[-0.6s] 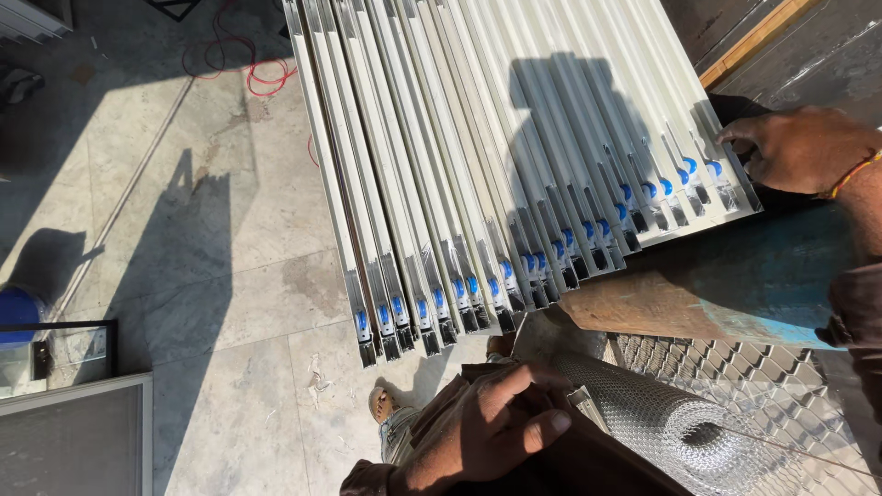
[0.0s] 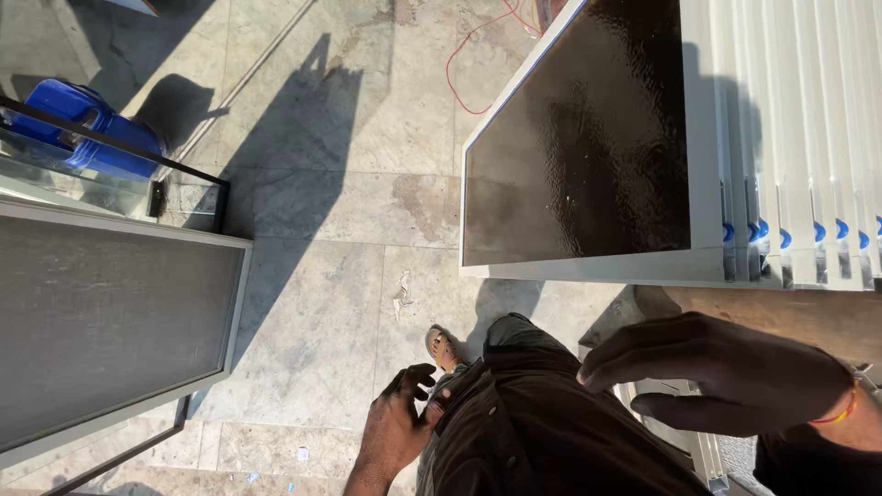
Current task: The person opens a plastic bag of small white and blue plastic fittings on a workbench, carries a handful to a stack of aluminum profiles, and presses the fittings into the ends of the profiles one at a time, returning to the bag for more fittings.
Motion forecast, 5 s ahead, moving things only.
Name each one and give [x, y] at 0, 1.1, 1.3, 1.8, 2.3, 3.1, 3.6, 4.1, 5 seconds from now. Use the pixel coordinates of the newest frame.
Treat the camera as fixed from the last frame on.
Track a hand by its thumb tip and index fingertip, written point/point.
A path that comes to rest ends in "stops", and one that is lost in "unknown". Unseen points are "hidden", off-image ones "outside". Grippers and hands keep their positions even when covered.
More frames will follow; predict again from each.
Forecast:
left hand: [442, 398]/[426, 367] [294, 68]/[300, 87] outside outside outside outside outside outside outside
right hand: [644, 406]/[600, 384] outside outside outside outside outside outside outside outside

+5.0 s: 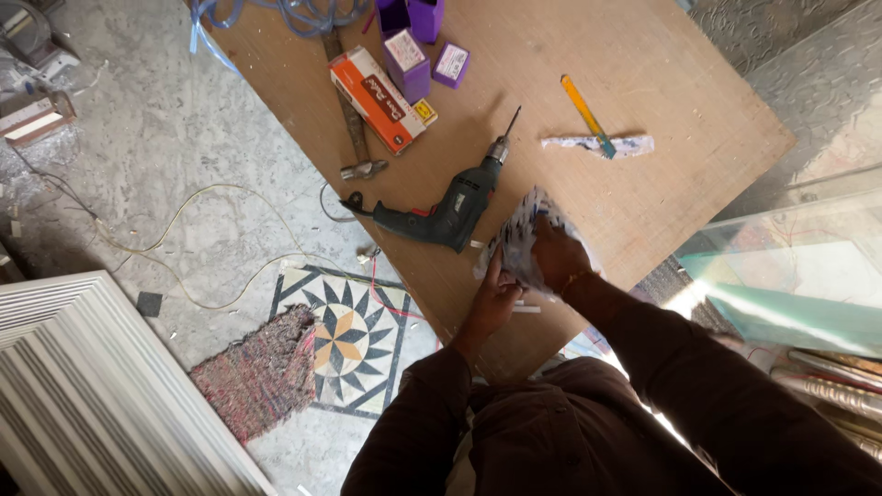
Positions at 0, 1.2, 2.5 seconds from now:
plastic bag of white and blue fittings: [528, 241] [536, 252] [551, 262]
handful of white and blue plastic fittings: hidden [575, 250] [605, 493]
left hand: [528, 275]/[507, 214] [512, 277]/[514, 270] [601, 431]/[630, 447]
right hand: [518, 245]/[521, 232] [555, 260]/[557, 231] outside/[646, 459]

